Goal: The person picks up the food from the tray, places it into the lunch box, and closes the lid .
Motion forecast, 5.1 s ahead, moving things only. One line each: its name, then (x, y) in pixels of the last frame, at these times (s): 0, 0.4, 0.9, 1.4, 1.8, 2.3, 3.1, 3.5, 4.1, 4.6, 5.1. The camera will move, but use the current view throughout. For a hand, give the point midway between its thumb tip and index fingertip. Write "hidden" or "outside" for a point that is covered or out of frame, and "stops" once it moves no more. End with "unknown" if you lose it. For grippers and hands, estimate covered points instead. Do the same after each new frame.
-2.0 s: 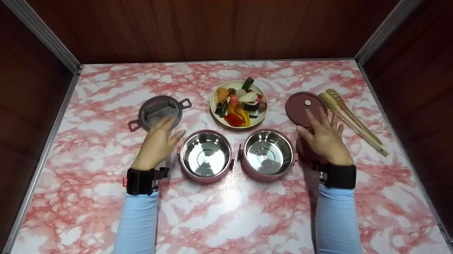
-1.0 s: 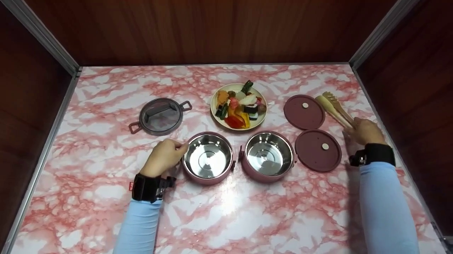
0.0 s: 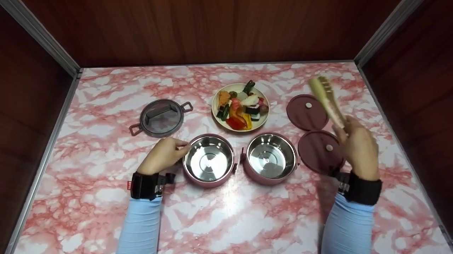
cream-colored tongs: (335, 111) (305, 119) (291, 123) (291, 123) (293, 120) (274, 125) (234, 151) (234, 152) (262, 129) (282, 115) (278, 93)
brown meatball: (264, 109) (264, 109) (264, 109) (264, 110) (264, 105) (242, 119) (205, 143) (202, 146) stops
right hand: (344, 119) (317, 124) (307, 126) (305, 129) (308, 126) (290, 130) (252, 146) (252, 147) (276, 134) (301, 120) (299, 91)

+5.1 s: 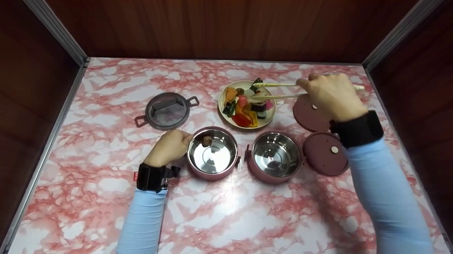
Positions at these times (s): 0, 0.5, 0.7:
cream-colored tongs: (289, 90) (284, 84) (281, 83)
right hand: (309, 90) (298, 82) (297, 80)

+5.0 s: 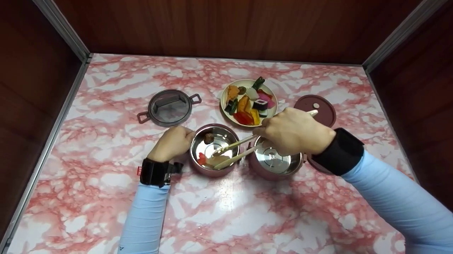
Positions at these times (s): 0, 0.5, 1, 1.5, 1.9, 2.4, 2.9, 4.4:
cream-colored tongs: (244, 147) (245, 142) (244, 145) (262, 116) (282, 102) (292, 102) stops
right hand: (271, 137) (270, 140) (268, 144) (275, 116) (302, 104) (308, 104) (305, 113) (302, 107)

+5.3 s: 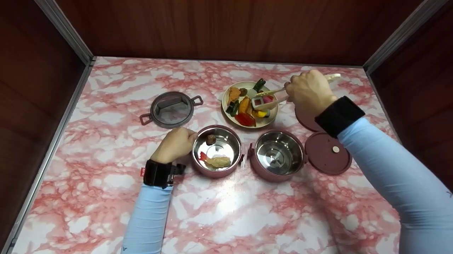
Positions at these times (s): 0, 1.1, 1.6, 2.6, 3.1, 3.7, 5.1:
cream-colored tongs: (281, 95) (254, 132) (243, 139) (234, 141) (248, 121) (296, 106) (289, 117)
square sushi roll with red center: (258, 102) (221, 139) (219, 145) (206, 152) stops
right hand: (300, 97) (275, 131) (267, 137) (249, 142) (258, 122) (313, 116) (301, 127)

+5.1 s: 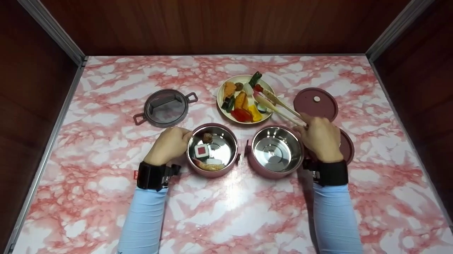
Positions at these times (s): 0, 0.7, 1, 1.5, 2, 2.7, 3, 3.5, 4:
cream-colored tongs: (287, 111) (290, 113) (290, 113) (293, 111) (290, 109) (260, 142) (253, 151) (246, 155) (248, 153)
purple onion wedge: (263, 97) (264, 98) (263, 98) (264, 94) (253, 90) (212, 134) (214, 144) (216, 150) (217, 152)
right hand: (300, 121) (306, 119) (305, 120) (309, 118) (309, 118) (278, 145) (278, 154) (273, 163) (273, 158)

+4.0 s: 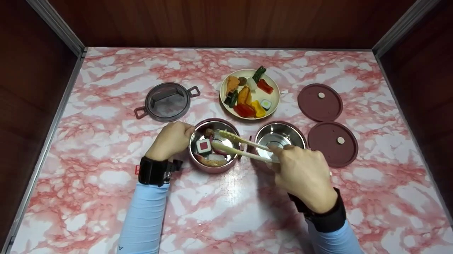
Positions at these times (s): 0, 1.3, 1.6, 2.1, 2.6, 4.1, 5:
cream-colored tongs: (251, 150) (298, 110) (294, 106) (287, 93) (278, 92) (263, 141) (247, 148)
pale white vegetable slice: (251, 83) (251, 83) (251, 83) (251, 83) (251, 83) (218, 131) (216, 135)
right hand: (276, 155) (313, 122) (307, 115) (299, 104) (290, 102) (284, 147) (270, 155)

